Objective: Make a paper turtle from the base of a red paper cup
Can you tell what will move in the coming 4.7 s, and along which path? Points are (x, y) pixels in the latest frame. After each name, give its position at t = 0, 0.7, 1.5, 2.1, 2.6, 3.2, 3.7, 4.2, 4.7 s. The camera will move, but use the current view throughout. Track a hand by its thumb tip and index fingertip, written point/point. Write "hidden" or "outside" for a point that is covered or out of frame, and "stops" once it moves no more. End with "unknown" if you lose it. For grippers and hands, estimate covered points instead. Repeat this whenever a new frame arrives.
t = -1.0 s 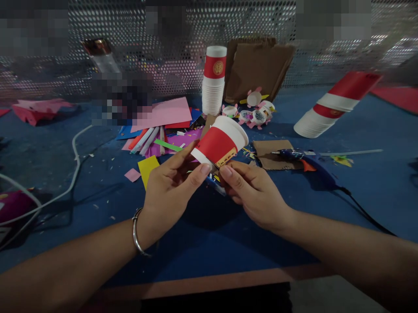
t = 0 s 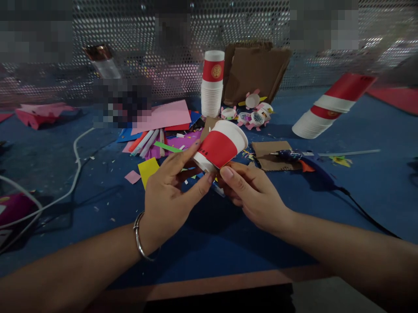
left hand: (215, 174)/(207, 144) (215, 166)/(209, 149) (214, 166)/(203, 148) (219, 176)/(200, 155) (207, 163)/(203, 152) (217, 175)/(202, 151) (213, 169)/(201, 148) (216, 175)/(202, 148) (215, 174)/(201, 147)

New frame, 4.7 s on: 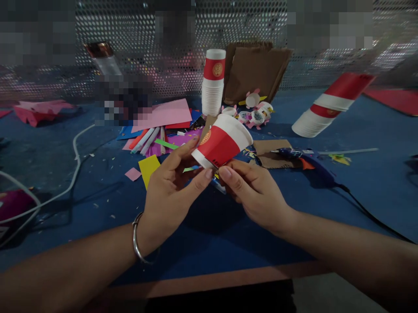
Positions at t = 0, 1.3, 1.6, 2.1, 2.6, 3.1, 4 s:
left hand: (217, 168)/(204, 142) (222, 167)/(209, 153) (224, 167)/(207, 154) (225, 168)/(207, 153) (223, 167)/(208, 155) (223, 168)/(206, 154) (221, 171)/(203, 150)
right hand: (216, 165)/(231, 190) (218, 166)/(230, 187) (219, 167)/(230, 187) (219, 166)/(221, 183) (219, 167)/(229, 186) (219, 166)/(233, 189) (219, 166)/(234, 189)

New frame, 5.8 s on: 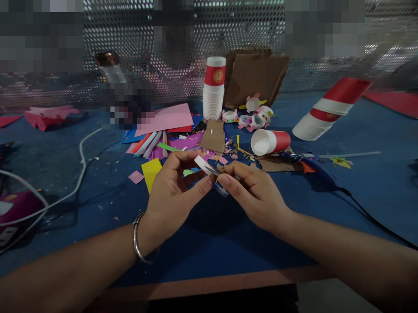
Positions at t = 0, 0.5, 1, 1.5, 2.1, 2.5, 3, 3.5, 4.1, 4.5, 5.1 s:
red and white paper cup: (270, 142) (270, 142) (270, 142) (270, 142) (270, 142) (270, 142) (270, 142) (270, 142) (269, 138) (250, 135) (211, 165)
round white paper cup base: (204, 165) (203, 167) (203, 169) (204, 170) (202, 169) (202, 170) (203, 167) (212, 189) (208, 198) stops
small metal thread snips: (218, 173) (218, 174) (218, 175) (218, 176) (218, 176) (218, 177) (233, 167) (236, 156) (258, 150) (263, 144) (236, 192)
left hand: (218, 176)/(201, 158) (218, 178)/(200, 160) (217, 179)/(196, 161) (215, 182)/(198, 161) (216, 182)/(190, 161) (215, 182)/(191, 161) (215, 179)/(191, 158) (209, 201)/(215, 182) (205, 207)/(207, 205) (209, 184)/(204, 169) (208, 158)/(211, 154)
right hand: (215, 174)/(227, 190) (216, 177)/(224, 190) (218, 176)/(225, 192) (216, 179)/(226, 192) (216, 178)/(224, 191) (215, 180)/(223, 192) (226, 161)/(235, 182) (228, 157)/(239, 169) (260, 154)/(261, 148) (264, 149)/(260, 144) (234, 186)/(215, 180)

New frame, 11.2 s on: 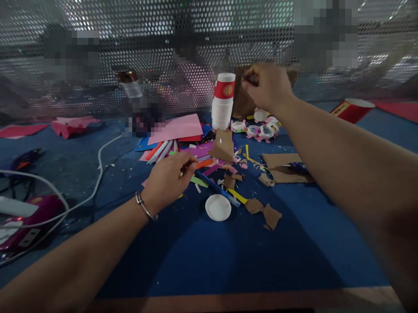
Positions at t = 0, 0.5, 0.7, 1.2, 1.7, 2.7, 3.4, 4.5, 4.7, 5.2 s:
small metal thread snips: hidden hidden hidden (234, 80) (236, 137) (255, 141) (218, 172) (221, 180) (223, 180) (220, 182)
red and white paper cup: (225, 89) (225, 86) (229, 68) (211, 116) (211, 169) (215, 154) (207, 147) (215, 155) stops
left hand: (194, 164)/(197, 166) (195, 165)/(199, 166) (195, 163)/(198, 164) (184, 142)/(182, 129) (220, 175)/(210, 150) (213, 172)/(200, 152) (212, 168)/(192, 143) (216, 176)/(198, 152) (217, 173)/(195, 152) (221, 182)/(198, 157)
right hand: (244, 85)/(244, 79) (231, 78)/(231, 72) (237, 58)/(238, 53) (224, 105)/(230, 99) (217, 152)/(228, 152) (235, 146)/(252, 144) (211, 166)/(219, 182) (210, 167)/(221, 181) (211, 164)/(223, 183) (209, 171)/(219, 185)

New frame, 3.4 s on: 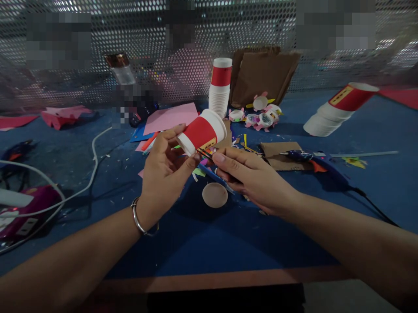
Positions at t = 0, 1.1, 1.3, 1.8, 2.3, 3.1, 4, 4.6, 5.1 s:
small metal thread snips: (213, 157) (216, 166) (218, 166) (214, 168) (215, 169) (213, 165) (212, 168) stops
red and white paper cup: (202, 133) (210, 142) (210, 140) (212, 143) (212, 143) (213, 137) (215, 143) (216, 142) (215, 139)
left hand: (207, 154)/(186, 130) (212, 164)/(193, 140) (213, 160)/(190, 139) (216, 169)/(193, 145) (219, 171)/(195, 148) (203, 153)/(191, 140) (214, 164)/(200, 144) (217, 177)/(203, 147) (204, 154)/(196, 141)
right hand: (205, 151)/(214, 169) (204, 151)/(217, 168) (204, 149)/(218, 170) (203, 156)/(214, 172) (204, 159)/(213, 174) (205, 152)/(222, 179) (205, 158)/(221, 180) (208, 155)/(223, 182) (210, 160)/(224, 187)

